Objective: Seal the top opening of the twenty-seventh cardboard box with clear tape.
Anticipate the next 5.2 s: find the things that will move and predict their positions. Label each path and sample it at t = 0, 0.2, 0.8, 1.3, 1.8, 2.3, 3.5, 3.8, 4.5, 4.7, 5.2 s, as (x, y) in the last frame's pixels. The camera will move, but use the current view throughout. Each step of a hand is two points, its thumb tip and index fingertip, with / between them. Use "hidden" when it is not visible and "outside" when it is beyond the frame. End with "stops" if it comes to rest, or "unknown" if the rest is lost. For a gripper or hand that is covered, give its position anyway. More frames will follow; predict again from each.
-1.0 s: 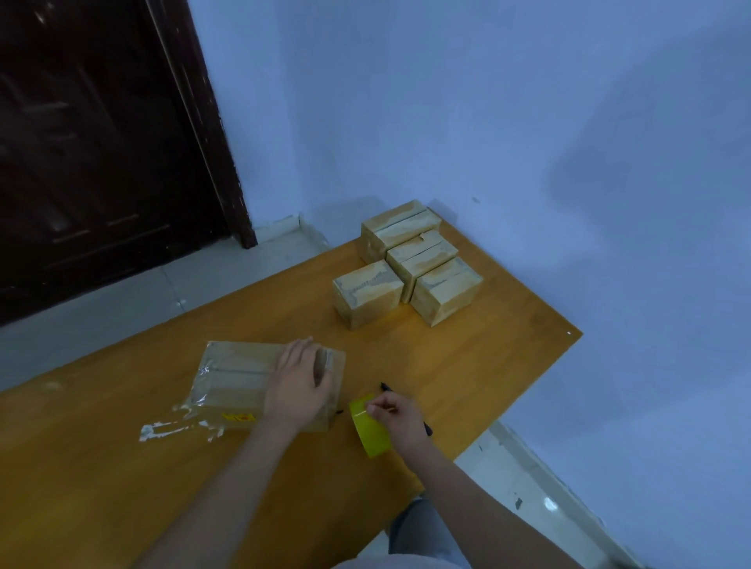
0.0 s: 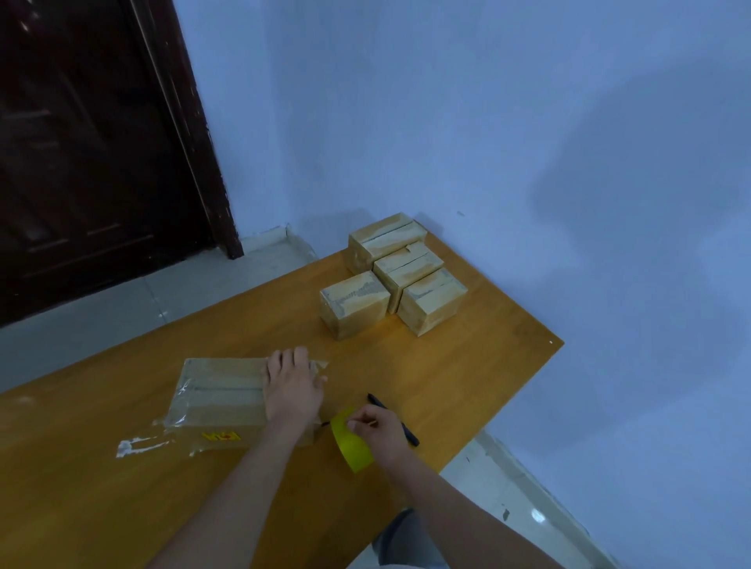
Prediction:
long taped cardboard box with yellow label: (243, 400) (239, 407) (239, 405) (238, 405) (232, 427) (230, 427) (238, 426) (241, 424) (358, 345) (377, 332) (384, 327)
yellowish roll of clear tape: (352, 441) (353, 440) (343, 441) (362, 432) (362, 433) (362, 433) (371, 420) (381, 423) stops
left hand: (326, 372)/(305, 355) (327, 371)/(300, 357) (317, 379)/(318, 370) (331, 382)/(311, 385) (316, 376)/(313, 387) (305, 445)/(302, 435) (173, 417)/(155, 404) (169, 422)/(164, 427) (318, 347)/(303, 347) (342, 334)/(321, 338) (339, 332)/(311, 334)
right hand: (348, 421)/(348, 431) (349, 415)/(350, 427) (335, 420)/(336, 426) (363, 406)/(363, 414) (359, 406)/(359, 414) (363, 405)/(362, 414) (353, 442)/(346, 413) (309, 400)/(319, 377) (402, 319)/(399, 307) (416, 311)/(411, 300) (422, 300)/(415, 287)

